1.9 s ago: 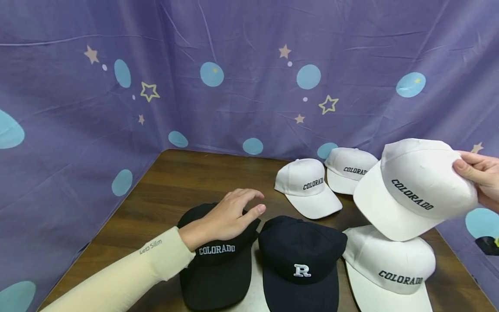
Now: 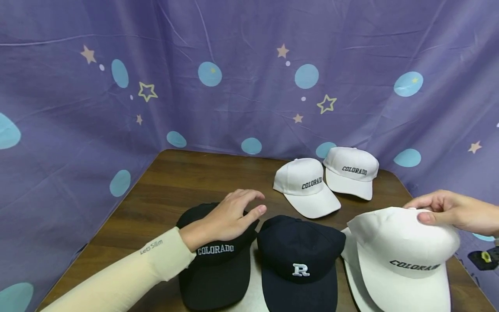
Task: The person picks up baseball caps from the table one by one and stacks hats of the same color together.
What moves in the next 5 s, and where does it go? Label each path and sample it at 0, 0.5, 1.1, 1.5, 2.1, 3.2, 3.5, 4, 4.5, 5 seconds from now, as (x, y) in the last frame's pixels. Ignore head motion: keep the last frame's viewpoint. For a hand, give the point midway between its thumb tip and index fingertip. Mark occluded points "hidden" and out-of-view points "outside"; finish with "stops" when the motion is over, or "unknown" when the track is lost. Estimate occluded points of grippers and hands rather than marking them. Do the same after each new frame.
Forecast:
white Colorado baseball cap: (405, 257) (397, 267) (397, 266) (396, 269) (394, 277) stops
left hand: (260, 204) (259, 204) (258, 205) (252, 202) (247, 203) (246, 208) stops
right hand: (403, 217) (389, 229) (386, 227) (388, 227) (380, 212) (335, 176) (326, 169) (310, 167) (301, 165) (300, 174)

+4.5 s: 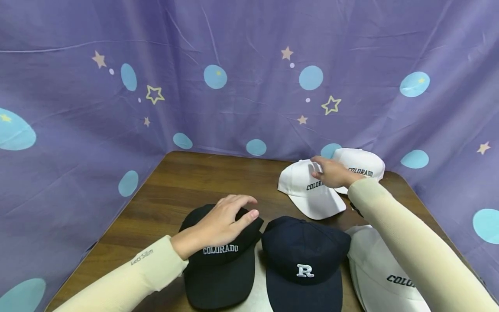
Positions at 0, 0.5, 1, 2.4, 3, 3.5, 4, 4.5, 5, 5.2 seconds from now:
white Colorado baseball cap: (311, 189) (315, 195) (315, 198) (321, 195) (341, 175) (366, 173) (387, 188) (402, 211) (414, 229) (415, 231)
right hand: (306, 166) (305, 175) (307, 181) (324, 168) (348, 142) (373, 133) (387, 143) (400, 165) (412, 182) (415, 185)

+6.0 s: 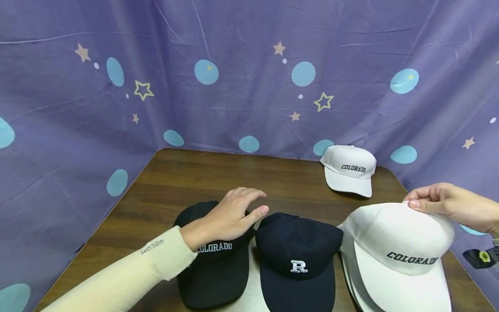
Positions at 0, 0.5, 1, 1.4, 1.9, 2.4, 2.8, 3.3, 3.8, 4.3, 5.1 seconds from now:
white Colorado baseball cap: (402, 254) (396, 263) (395, 264) (394, 260) (393, 260) (388, 257) stops
right hand: (401, 207) (389, 224) (386, 224) (385, 221) (385, 218) (379, 190) (364, 165) (351, 159) (345, 159) (341, 161) (342, 170)

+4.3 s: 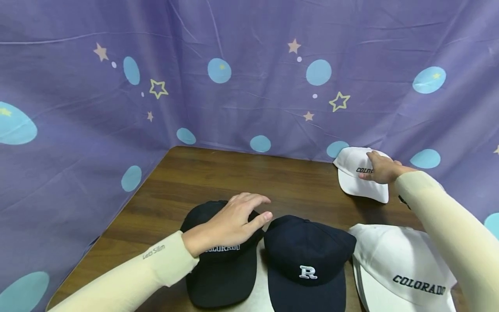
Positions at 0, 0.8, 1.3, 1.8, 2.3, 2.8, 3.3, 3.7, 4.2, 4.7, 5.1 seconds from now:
white Colorado baseball cap: (361, 174) (360, 175) (364, 188) (367, 193) (369, 197) (378, 192) (401, 177) (419, 172) (430, 180) (433, 201) (434, 220)
right hand: (357, 164) (357, 173) (356, 177) unknown

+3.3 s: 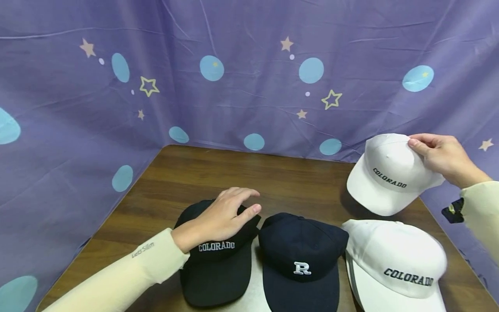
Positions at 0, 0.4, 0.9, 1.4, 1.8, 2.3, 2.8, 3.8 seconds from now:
white Colorado baseball cap: (392, 173) (409, 169) (419, 176) (422, 197) (423, 216) (422, 236) (432, 250) hidden
left hand: (255, 202) (248, 197) (242, 195) (246, 193) unknown
right hand: (398, 142) (420, 128) (429, 128) (426, 144) (422, 161) (418, 183) (426, 196) unknown

